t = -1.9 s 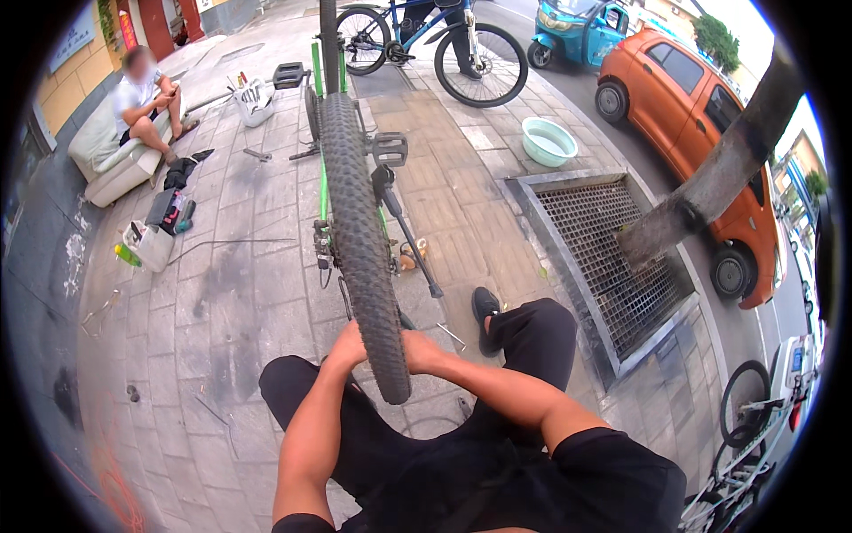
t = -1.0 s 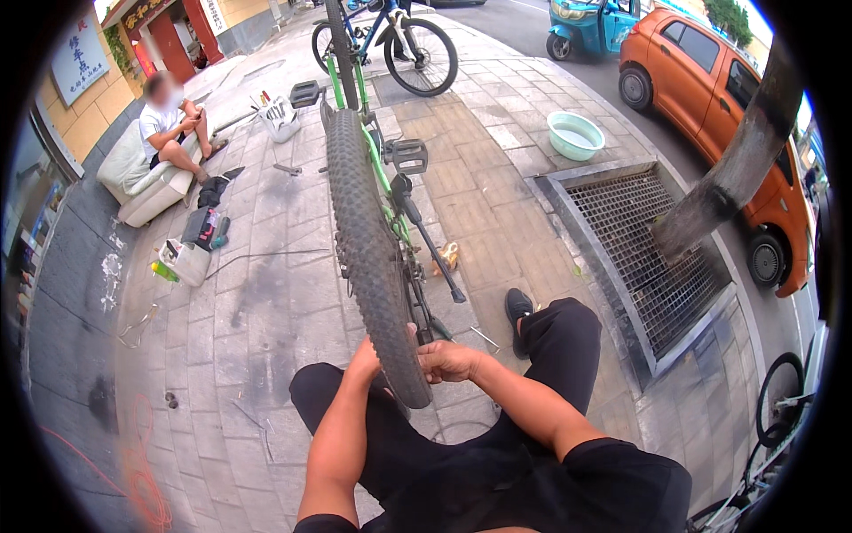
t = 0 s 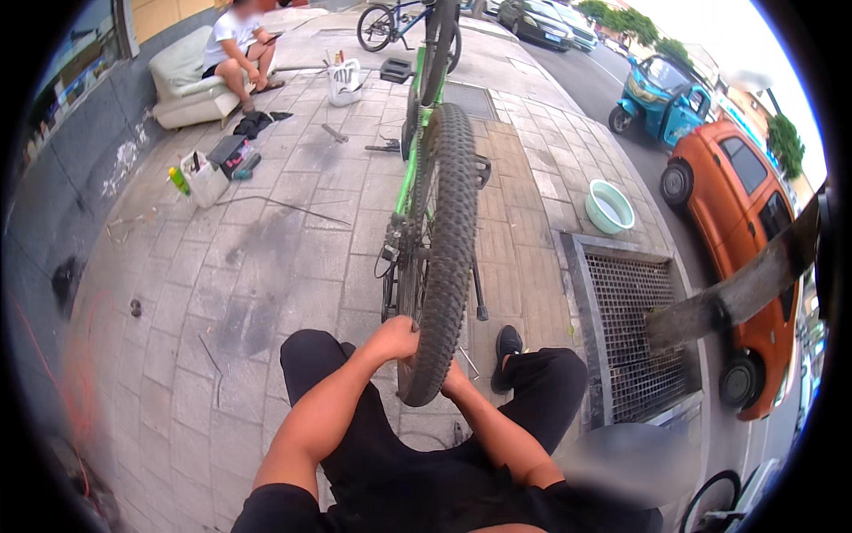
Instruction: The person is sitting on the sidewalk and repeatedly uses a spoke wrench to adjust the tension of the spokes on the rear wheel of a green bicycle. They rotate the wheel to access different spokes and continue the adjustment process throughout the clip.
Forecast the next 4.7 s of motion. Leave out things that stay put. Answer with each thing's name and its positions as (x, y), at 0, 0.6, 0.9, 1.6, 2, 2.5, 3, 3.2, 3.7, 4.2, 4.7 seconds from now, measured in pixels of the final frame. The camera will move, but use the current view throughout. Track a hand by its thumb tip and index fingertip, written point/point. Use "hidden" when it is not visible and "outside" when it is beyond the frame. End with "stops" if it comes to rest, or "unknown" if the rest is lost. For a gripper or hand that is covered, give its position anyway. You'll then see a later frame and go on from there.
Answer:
rear bicycle wheel with knobby tire: (441, 256) (452, 256) (429, 251) (408, 248) (413, 253) (411, 252) (409, 252) (407, 252) stops
right hand: (412, 361)/(414, 356) (434, 354)/(433, 354) (428, 344)/(423, 349) (560, 133)/(567, 109) (559, 115)/(559, 100) (536, 105)/(531, 88) (512, 98)/(509, 79) (503, 101)/(507, 79) (509, 94)/(508, 79) (511, 144)/(508, 136) (486, 277)/(484, 267)

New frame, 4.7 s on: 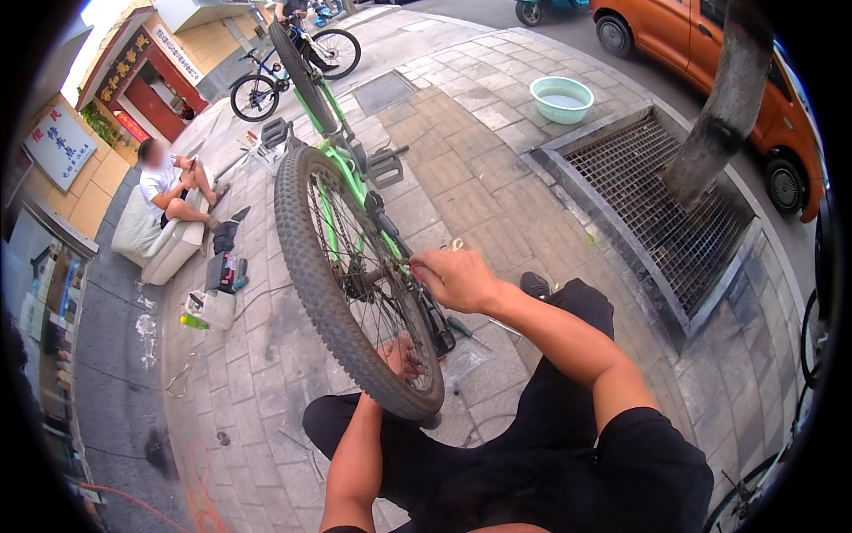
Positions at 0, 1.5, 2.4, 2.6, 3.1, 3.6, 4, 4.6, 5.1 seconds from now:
red spoke wrench: (414, 263) (446, 273) (405, 360) (397, 366) (407, 376) (408, 369) (407, 370) hidden hidden
rear bicycle wheel with knobby tire: (357, 281) (350, 282) (344, 304) (342, 305) (345, 301) (355, 284) (356, 284) (363, 280) (369, 276)
left hand: (404, 332)/(411, 350) (394, 336)/(406, 348) (389, 340)/(407, 350) (391, 342)/(409, 353) (395, 348)/(398, 350) (407, 359)/(411, 361) (400, 357)/(405, 357) (404, 367)/(410, 357) (413, 366)/(417, 357)
right hand: (423, 269)/(417, 261) (447, 269)/(445, 265) (409, 351)/(405, 352) (403, 358)/(399, 360) (405, 367)/(413, 379) (407, 370)/(414, 382) (408, 371)/(416, 382) (413, 366)/(419, 377) (420, 371)/(428, 381)

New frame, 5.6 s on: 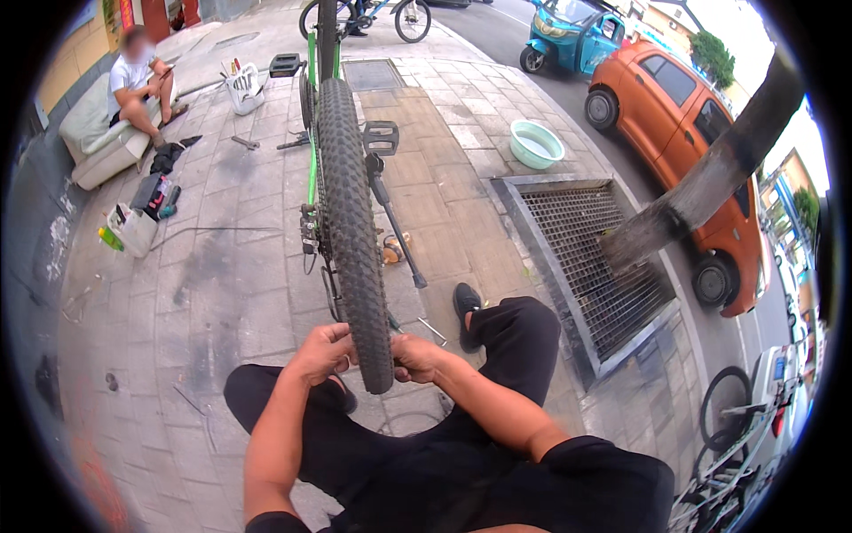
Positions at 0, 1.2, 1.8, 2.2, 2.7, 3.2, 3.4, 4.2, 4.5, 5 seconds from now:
rear bicycle wheel with knobby tire: (351, 236) (328, 235) (327, 234) (331, 236) (322, 236) (333, 234) (336, 233) (332, 235) (333, 236) (323, 244)
left hand: (360, 340)/(363, 337) (371, 339)/(357, 348) (366, 332)/(354, 350) (373, 340)/(355, 355) (365, 348)/(352, 350) (353, 342)/(361, 333) (360, 344)/(363, 337) (354, 340)/(355, 341) (357, 327)/(361, 332) (343, 323)/(348, 333)
right hand: (372, 349)/(380, 360) (360, 351)/(358, 354) (352, 354)/(347, 359) (361, 352)/(359, 362) (359, 351)/(353, 356) (363, 348)/(358, 354) (365, 346)/(361, 354) (360, 345)/(367, 346) (367, 344)/(364, 339) (358, 351)/(362, 346)

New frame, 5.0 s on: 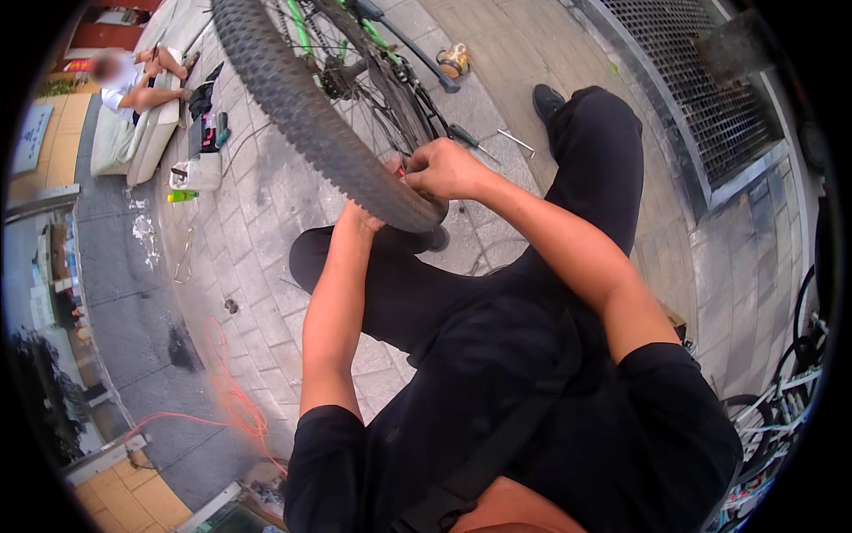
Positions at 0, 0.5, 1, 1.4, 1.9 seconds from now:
red spoke wrench: (401, 172) (402, 161) (408, 173) (405, 176) (415, 184)
rear bicycle wheel with knobby tire: (339, 88) (328, 84) (321, 85) (322, 88) (345, 80)
left hand: (391, 157)/(400, 167) (377, 147)/(401, 159) (375, 149)/(395, 152) (386, 159)/(399, 159) (411, 167)/(412, 174)
right hand: (408, 184)/(416, 177) (409, 160)/(407, 167) (413, 172)/(415, 176) (417, 177)/(422, 177) (419, 182)/(425, 189)

